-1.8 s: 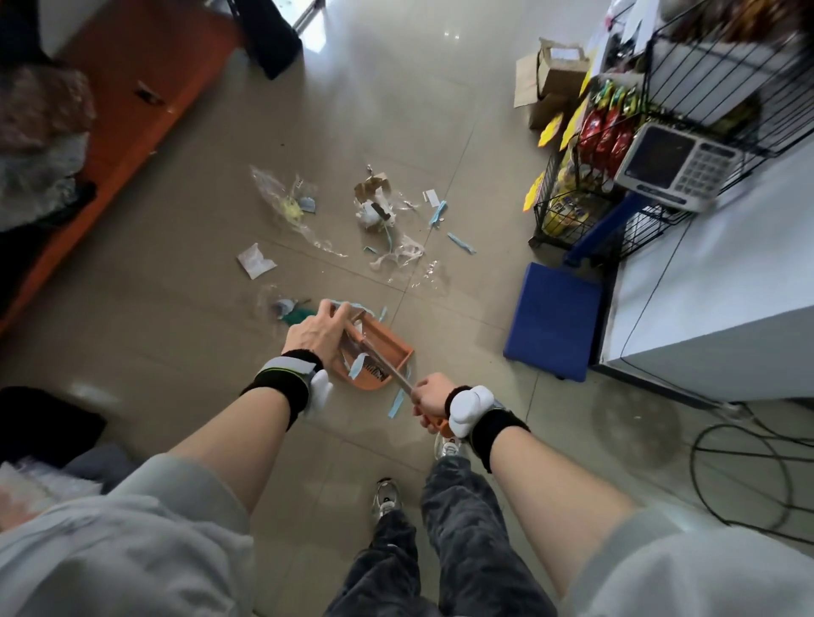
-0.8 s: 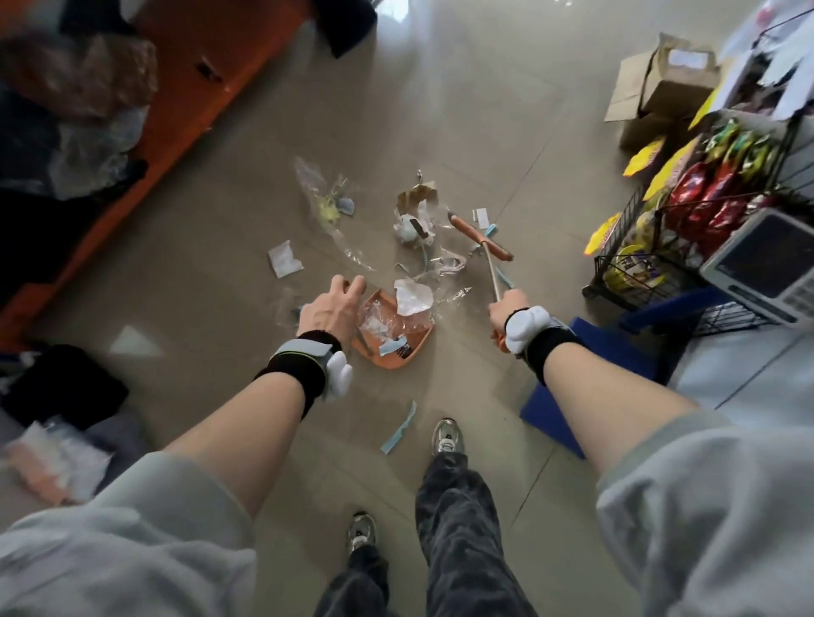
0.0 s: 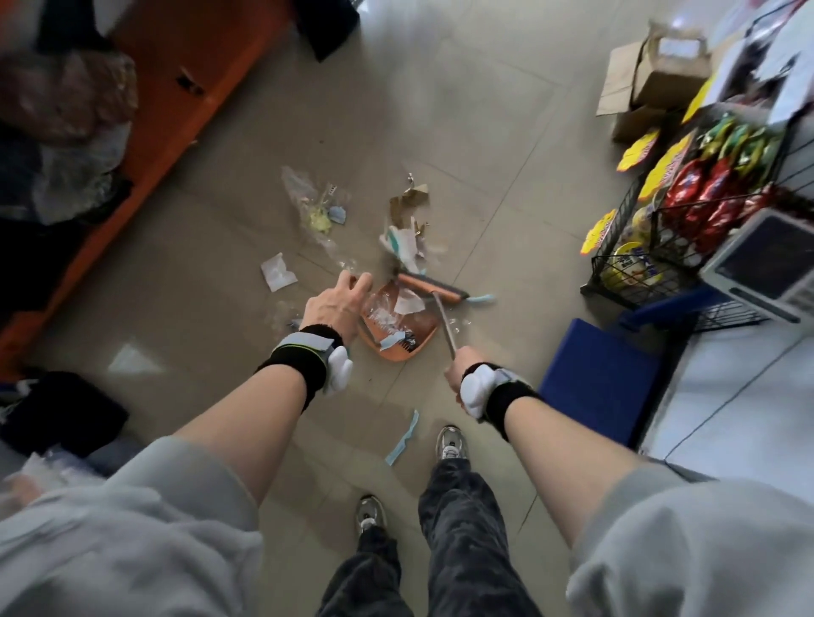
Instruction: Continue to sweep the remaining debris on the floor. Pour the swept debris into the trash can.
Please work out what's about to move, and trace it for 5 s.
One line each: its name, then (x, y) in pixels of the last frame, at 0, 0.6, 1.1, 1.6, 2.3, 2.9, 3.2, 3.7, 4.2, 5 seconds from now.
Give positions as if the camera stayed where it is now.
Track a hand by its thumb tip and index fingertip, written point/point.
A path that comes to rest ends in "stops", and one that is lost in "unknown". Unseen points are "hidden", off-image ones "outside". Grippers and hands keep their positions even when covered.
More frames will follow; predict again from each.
orange dustpan: (399, 322) (345, 407) (397, 545) outside hidden hidden hidden hidden hidden hidden
orange broom with metal handle: (440, 309) (377, 421) (421, 566) outside outside hidden outside outside outside outside
crumpled white tissue: (402, 244) (376, 293) (376, 293) hidden hidden hidden hidden hidden hidden hidden
light blue paper strip: (481, 299) (414, 416) hidden hidden hidden hidden hidden hidden hidden hidden
left hand: (338, 313)/(363, 282) (286, 394)/(308, 365) (355, 499)/(393, 487) outside unknown
right hand: (450, 371)/(456, 370) (383, 515)/(395, 510) outside outside outside outside outside outside outside outside

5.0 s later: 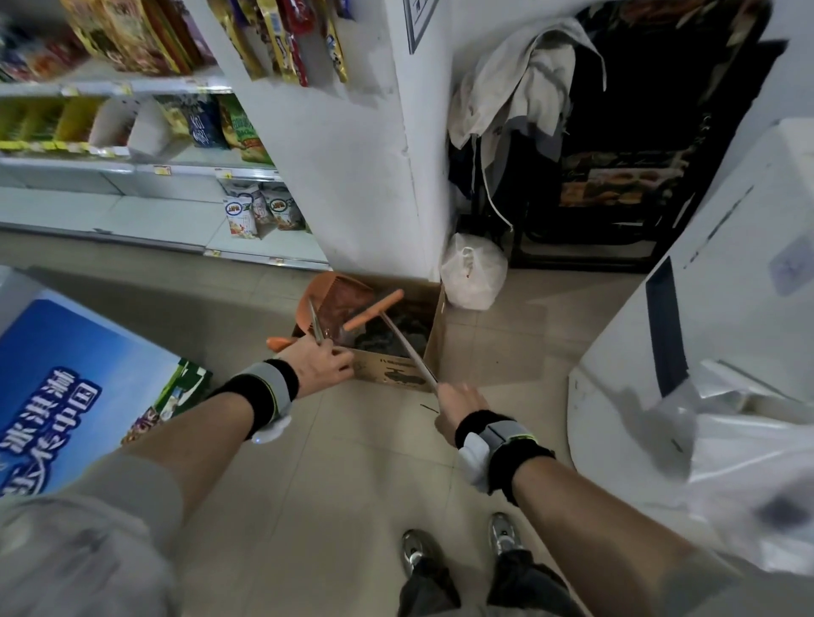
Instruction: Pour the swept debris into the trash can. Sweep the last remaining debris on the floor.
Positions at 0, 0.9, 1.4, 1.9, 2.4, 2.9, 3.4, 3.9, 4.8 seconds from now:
orange dustpan: (333, 305) (322, 311) (307, 316) (305, 320) (303, 323) (225, 317) outside outside hidden
orange broom with metal handle: (398, 335) (382, 350) (398, 353) (386, 354) (380, 341) (333, 346) (172, 530) outside hidden
left hand: (322, 360)/(339, 361) (303, 383)/(325, 381) (290, 372)/(313, 368) (283, 373)/(302, 372) (295, 379)/(318, 374) (177, 358)/(216, 324) outside outside unknown
right hand: (448, 410)/(443, 398) (443, 436)/(427, 410) (452, 437)/(447, 417) (439, 439)/(435, 416) (443, 438)/(433, 415) (392, 417)/(381, 394) (288, 523)/(278, 534) outside unknown

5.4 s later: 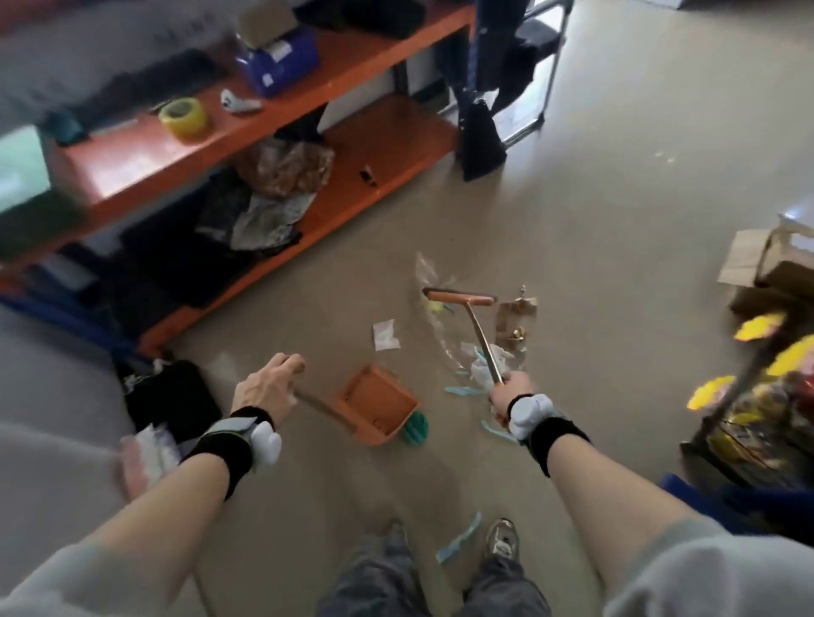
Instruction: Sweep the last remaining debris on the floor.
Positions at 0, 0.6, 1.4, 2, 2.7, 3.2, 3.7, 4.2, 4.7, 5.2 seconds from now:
orange dustpan: (374, 405) (307, 295) (338, 277) (370, 273) (376, 282) (382, 302) (395, 309) (425, 320) (408, 320) (395, 322)
orange broom with metal handle: (477, 327) (416, 255) (451, 279) (484, 297) (409, 294) (418, 279) (504, 344) (470, 342) (441, 327) (451, 295)
white paper packet: (385, 335) (385, 335) (385, 335) (385, 335) hidden hidden (433, 362) (455, 369) (439, 364) (422, 359)
clear and yellow plastic wrapper: (436, 308) (413, 279) (404, 296) (404, 296) (401, 352) (421, 413) stops
brown cardboard scrap: (515, 322) (515, 322) (515, 322) (505, 314) (431, 319) (413, 313) (482, 323) (480, 319) (423, 311) (406, 287)
crumpled white tissue: (485, 366) (485, 366) (485, 366) (485, 366) (431, 350) (434, 333) (503, 363) (496, 348) (489, 331) (480, 311)
left hand: (292, 384)/(301, 370) (258, 300)/(264, 295) (301, 267)/(311, 261) (353, 262)/(362, 261) (361, 271)/(373, 263) (359, 271)/(369, 269) (391, 280)/(400, 278) (419, 293)/(428, 294) (398, 285)/(406, 286) (355, 289)/(365, 287)
right hand: (491, 396)/(485, 388) (424, 301)/(424, 306) (468, 344)/(459, 336) (471, 332)/(466, 330) (408, 329)/(407, 327) (438, 326)/(438, 325) (498, 401)/(495, 395) (448, 386)/(447, 381) (450, 369)/(449, 367) (458, 342)/(455, 344)

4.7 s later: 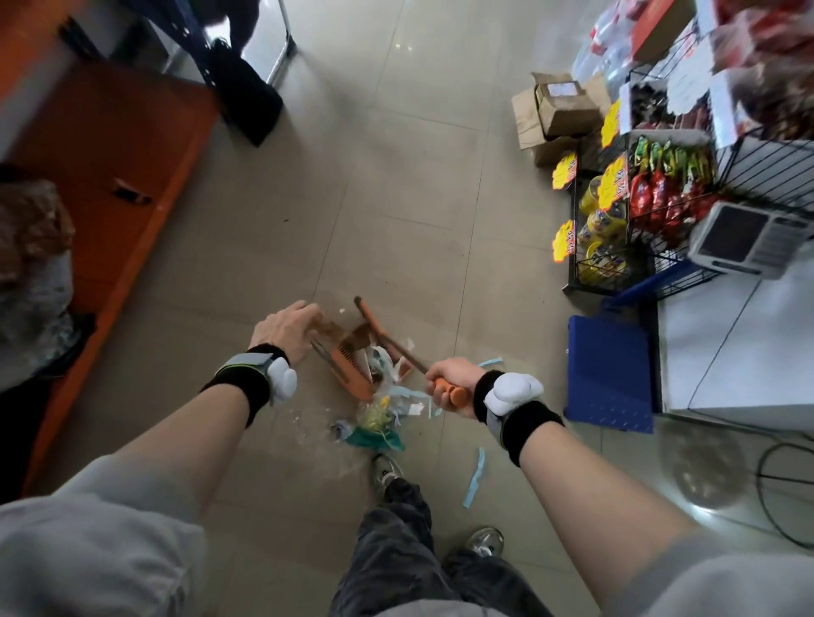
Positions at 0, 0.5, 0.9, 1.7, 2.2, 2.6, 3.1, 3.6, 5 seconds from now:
orange dustpan: (346, 359) (339, 372) (315, 395) (412, 501) (377, 580) outside outside outside (438, 580)
orange broom with metal handle: (392, 345) (372, 302) (369, 336) (520, 416) (473, 372) (436, 381) (408, 525) (359, 550) (560, 495)
green cloth scrap: (375, 439) (375, 439) (375, 439) (375, 439) (375, 439) (375, 439) outside outside outside
white paper packet: (363, 358) (341, 372) (317, 397) (407, 496) (372, 571) outside outside outside (434, 572)
clear and yellow plastic wrapper: (376, 415) (376, 415) (376, 415) (376, 415) (376, 415) (376, 415) (381, 484) (367, 518) (493, 539)
brown cardboard scrap: (355, 338) (323, 327) hidden hidden hidden hidden hidden hidden hidden
crumpled white tissue: (411, 306) (401, 298) (362, 275) (469, 382) (433, 365) stops
left hand: (307, 329)/(318, 324) (264, 370)/(274, 359) (208, 409)/(216, 393) (223, 585)/(222, 562) outside outside outside outside (382, 608)/(392, 558)
right hand: (430, 380)/(431, 381) (410, 345)/(411, 350) (409, 370)/(411, 370) (561, 394)/(581, 404) (511, 395)/(516, 402) (476, 402)/(470, 404) (455, 538)/(463, 554) (422, 574)/(419, 577) (577, 542)/(584, 554)

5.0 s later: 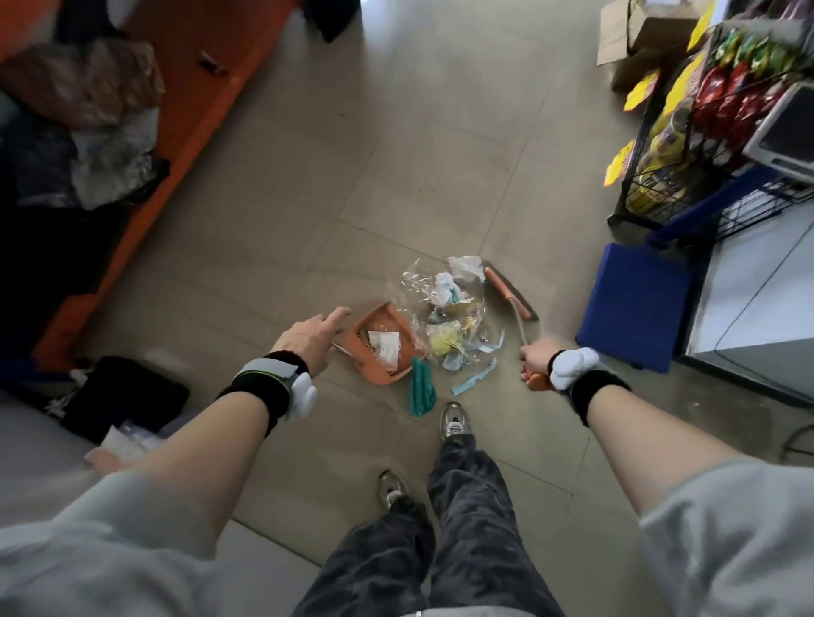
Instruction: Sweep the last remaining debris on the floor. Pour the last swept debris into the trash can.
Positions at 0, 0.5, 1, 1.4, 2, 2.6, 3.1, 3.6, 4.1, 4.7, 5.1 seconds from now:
orange dustpan: (383, 343) (361, 376) (374, 400) (493, 413) outside outside hidden hidden hidden hidden hidden
orange broom with metal handle: (515, 309) (410, 363) (421, 401) (555, 436) outside outside hidden hidden outside outside outside
green cloth scrap: (421, 387) (405, 419) (415, 429) (423, 424) stops
white paper packet: (384, 347) (363, 370) hidden hidden hidden hidden hidden hidden hidden hidden hidden
clear and yellow plastic wrapper: (444, 337) (399, 375) (403, 405) (511, 424) outside outside hidden hidden hidden hidden outside
crumpled white tissue: (466, 268) (369, 321) (397, 335) (526, 357) outside hidden hidden hidden hidden hidden hidden
light blue paper strip: (491, 342) (448, 393) (501, 395) (527, 396) (552, 397) stops
left hand: (330, 347)/(346, 313) (333, 361)/(351, 340) (354, 372)/(371, 362) (497, 362)/(505, 366) outside outside unknown
right hand: (523, 356)/(524, 359) (416, 421)/(415, 430) (451, 457)/(450, 465) (575, 515)/(579, 526) outside outside outside outside outside outside outside

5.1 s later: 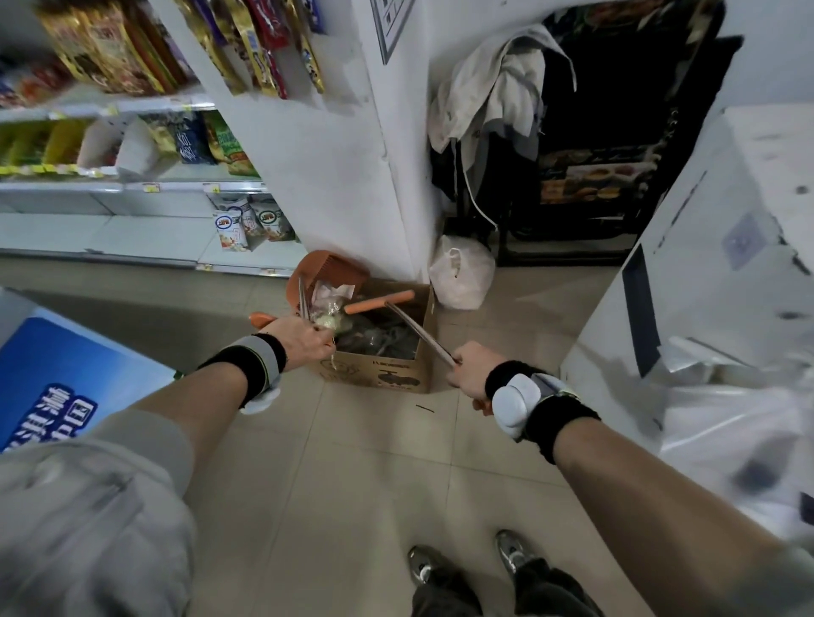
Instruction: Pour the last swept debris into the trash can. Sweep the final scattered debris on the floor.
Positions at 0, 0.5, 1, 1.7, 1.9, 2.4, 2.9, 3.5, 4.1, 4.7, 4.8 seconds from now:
orange dustpan: (324, 282) (317, 286) (304, 299) (293, 314) (265, 309) (143, 479) outside outside outside outside outside
orange broom with metal handle: (408, 321) (392, 308) (407, 341) (389, 352) (374, 342) (269, 405) outside outside outside outside outside
white paper packet: (331, 296) (321, 301) (318, 318) hidden hidden hidden hidden hidden hidden hidden hidden
clear and yellow plastic wrapper: (332, 319) (323, 323) (333, 339) hidden hidden hidden hidden hidden hidden hidden hidden
left hand: (305, 341)/(328, 338) (298, 347)/(319, 346) (277, 357)/(297, 355) (256, 358)/(282, 354) (221, 356)/(257, 345) (115, 596)/(127, 534) outside outside outside outside outside
right hand: (451, 376)/(454, 380) (434, 375)/(443, 365) (436, 403)/(444, 394) (419, 414)/(425, 406) (407, 421)/(408, 408) (367, 484)/(356, 475) outside outside outside outside outside

